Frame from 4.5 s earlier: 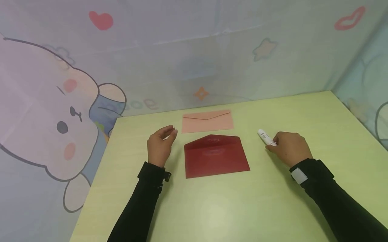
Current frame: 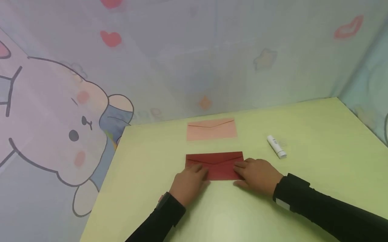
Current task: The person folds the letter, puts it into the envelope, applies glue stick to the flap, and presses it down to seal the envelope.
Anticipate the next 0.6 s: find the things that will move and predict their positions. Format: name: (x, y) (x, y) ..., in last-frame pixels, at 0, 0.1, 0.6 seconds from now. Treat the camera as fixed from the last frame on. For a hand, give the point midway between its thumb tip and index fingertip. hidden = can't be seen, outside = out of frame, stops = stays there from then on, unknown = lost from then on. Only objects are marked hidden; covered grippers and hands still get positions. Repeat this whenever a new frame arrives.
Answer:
red envelope: (215, 166) (214, 161) (214, 149)
left hand: (212, 172) (212, 167) (211, 154)
right hand: (236, 172) (236, 166) (235, 154)

